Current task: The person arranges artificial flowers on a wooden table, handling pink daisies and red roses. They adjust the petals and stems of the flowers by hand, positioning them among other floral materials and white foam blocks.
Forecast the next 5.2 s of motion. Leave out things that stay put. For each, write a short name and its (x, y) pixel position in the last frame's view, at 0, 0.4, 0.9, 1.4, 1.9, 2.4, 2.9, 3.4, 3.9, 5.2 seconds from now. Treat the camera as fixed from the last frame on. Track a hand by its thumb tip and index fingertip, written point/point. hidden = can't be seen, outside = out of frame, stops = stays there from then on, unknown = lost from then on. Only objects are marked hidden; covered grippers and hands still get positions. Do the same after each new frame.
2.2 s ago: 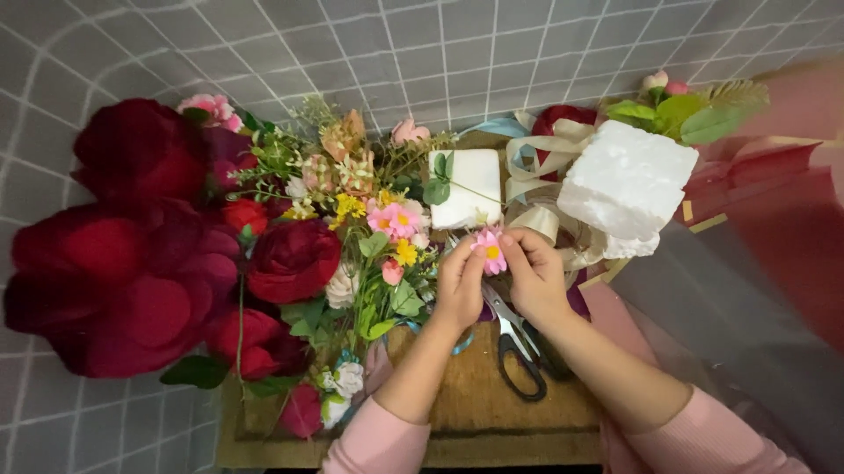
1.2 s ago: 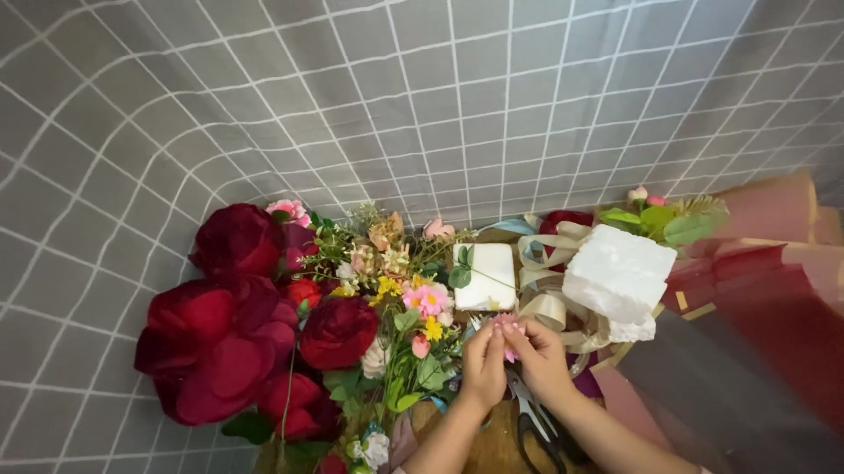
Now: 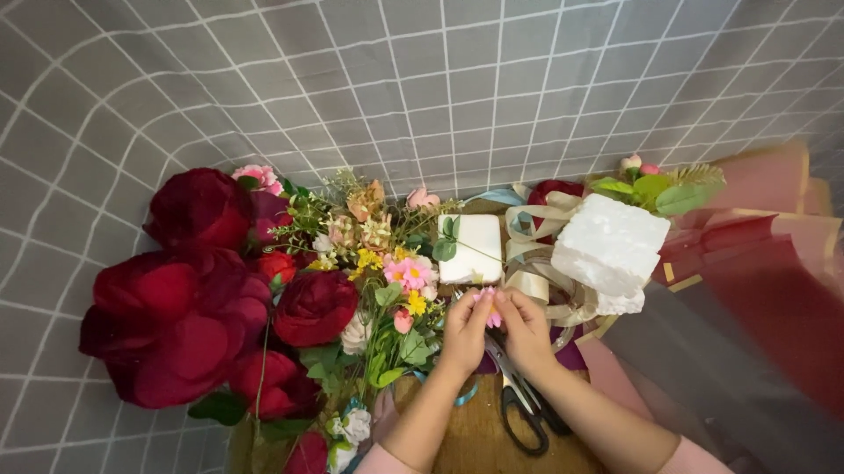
left hand: (490, 291)/(495, 321) (490, 287)/(498, 318) (480, 288)/(491, 317) (489, 290)/(498, 308) (488, 285)/(495, 310) (484, 287)/(494, 310) (476, 283)/(489, 311) (492, 288)/(492, 309) (482, 283)/(493, 303) (487, 281)/(501, 306)

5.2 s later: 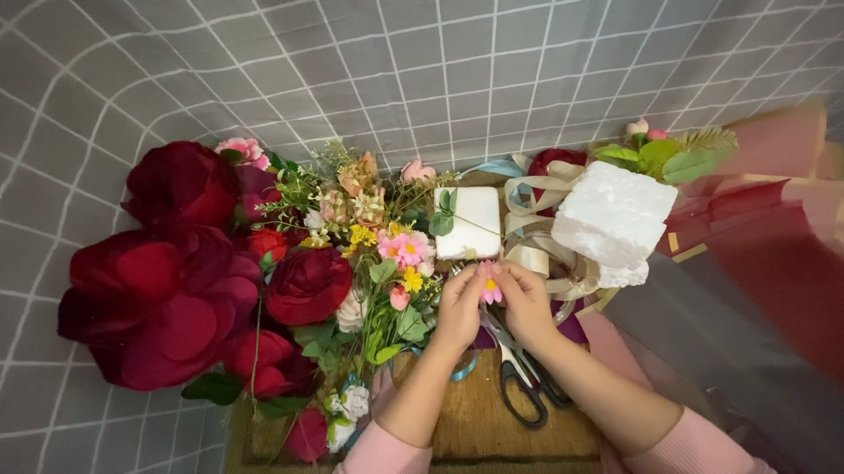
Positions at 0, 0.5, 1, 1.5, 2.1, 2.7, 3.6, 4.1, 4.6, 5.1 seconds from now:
left hand: (485, 259)/(500, 285) (491, 269)/(495, 291) (499, 271)/(495, 294) (498, 271)/(495, 293) (499, 270)/(495, 294) (499, 271)/(495, 293) (482, 265)/(490, 290) (476, 280)/(486, 282) (483, 269)/(490, 287) (490, 264)/(496, 291)

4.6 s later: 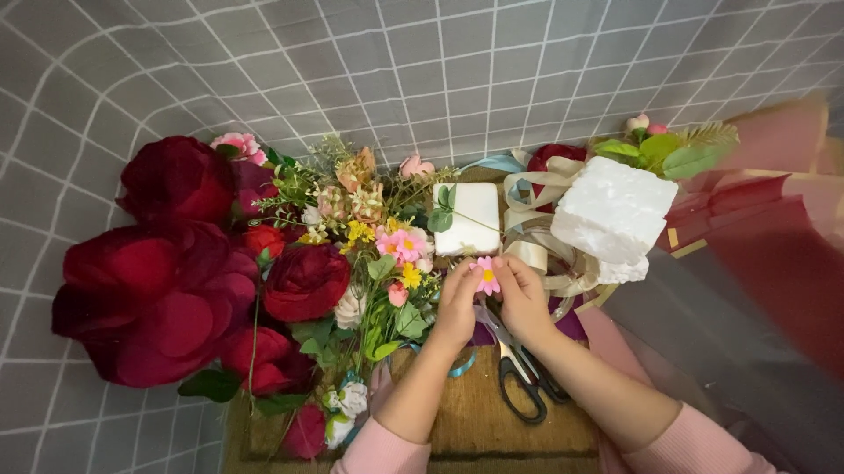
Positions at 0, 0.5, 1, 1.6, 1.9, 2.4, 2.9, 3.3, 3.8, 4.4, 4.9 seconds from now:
left hand: (482, 265)/(490, 283) (489, 261)/(495, 288) (478, 259)/(496, 267) (470, 260)/(489, 274) (468, 263)/(487, 272) (468, 262)/(487, 263) (472, 263)/(490, 264) (472, 261)/(491, 265) (469, 262)/(486, 264) (468, 264)/(484, 262) (476, 265)/(493, 267)
right hand: (499, 256)/(493, 285) (499, 257)/(492, 287) (496, 256)/(490, 283) (489, 263)/(485, 276) (491, 264)/(486, 281) (494, 273)/(489, 286) (497, 274)/(491, 288) (497, 274)/(491, 288) (496, 274)/(491, 287) (497, 273)/(492, 286) (503, 266)/(490, 283)

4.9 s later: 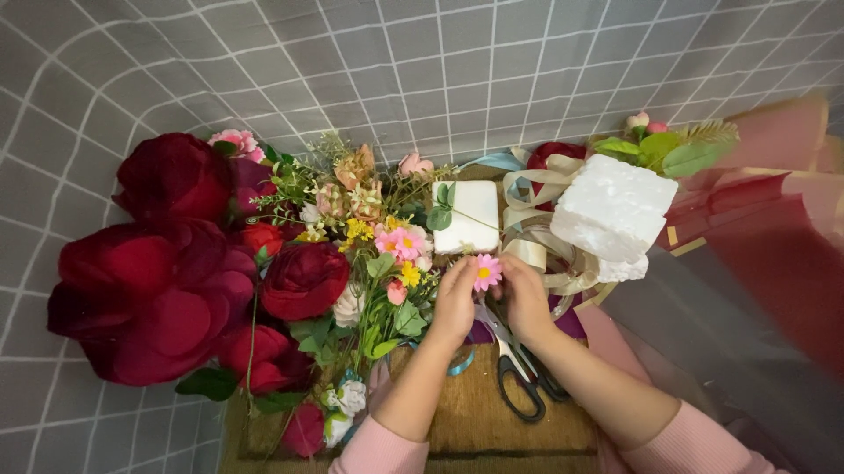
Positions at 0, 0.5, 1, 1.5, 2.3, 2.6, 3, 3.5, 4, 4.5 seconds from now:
left hand: (475, 264)/(492, 266) (480, 259)/(500, 267) (478, 256)/(498, 270) (475, 256)/(496, 268) (474, 254)/(494, 265) (472, 252)/(492, 270) (470, 248)/(484, 278) (462, 248)/(479, 275) (484, 257)/(490, 278) (474, 253)/(484, 281)
right hand: (502, 265)/(489, 281) (488, 261)/(490, 282) (490, 258)/(486, 283) (493, 256)/(487, 282) (486, 258)/(487, 289) (486, 257)/(484, 283) (489, 257)/(484, 282) (488, 273)/(486, 283) (493, 277)/(487, 282) (472, 278)/(482, 279)

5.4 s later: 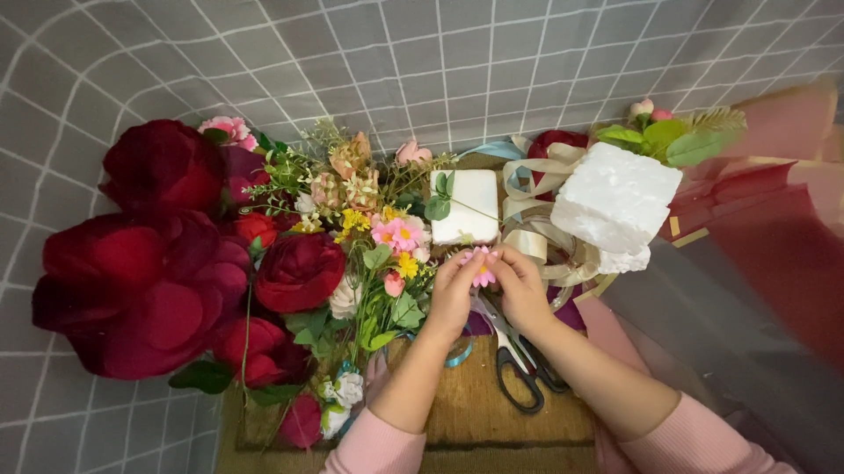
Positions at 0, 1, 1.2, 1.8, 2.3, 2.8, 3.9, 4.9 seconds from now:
left hand: (484, 248)/(490, 269) (486, 252)/(494, 269) (486, 257)/(492, 271) (486, 261)/(485, 275) (485, 264)/(482, 276) (479, 270)/(478, 271) (472, 248)/(492, 269) (478, 248)/(498, 265)

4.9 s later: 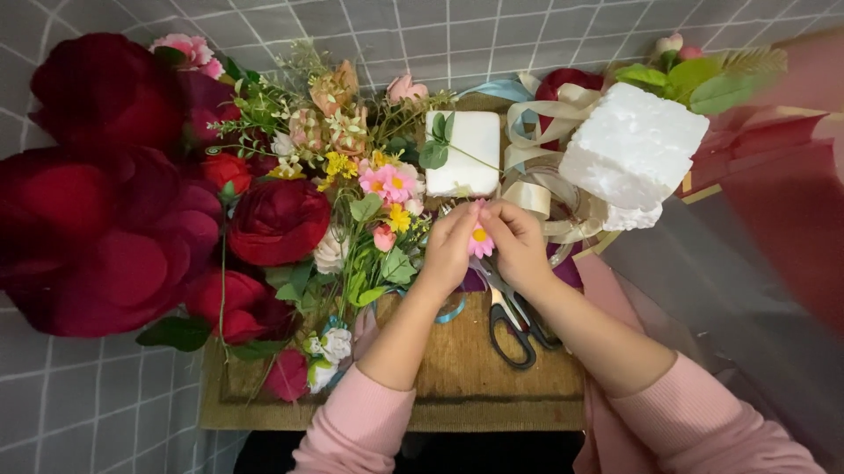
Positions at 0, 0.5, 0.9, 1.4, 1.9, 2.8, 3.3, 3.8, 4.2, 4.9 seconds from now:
pink artificial daisy: (480, 233) (482, 226) (482, 229) (479, 224) (476, 219) (490, 228) (487, 224) (486, 221) stops
left hand: (477, 203)/(497, 222) (479, 201)/(494, 233) (475, 200)/(499, 229) (475, 194)/(484, 224) (484, 208)/(484, 230) (503, 219)/(495, 237) (482, 203)/(487, 236) (503, 215)/(498, 228) (488, 214)/(486, 231) (486, 211)/(491, 228)
right hand: (481, 209)/(478, 229) (494, 200)/(480, 222) (501, 199)/(483, 219) (462, 233)/(476, 222) (464, 232)/(478, 211) (496, 204)/(491, 219) (491, 199)/(491, 223) (493, 201)/(490, 220) (497, 196)/(489, 214) (498, 193)/(487, 208)

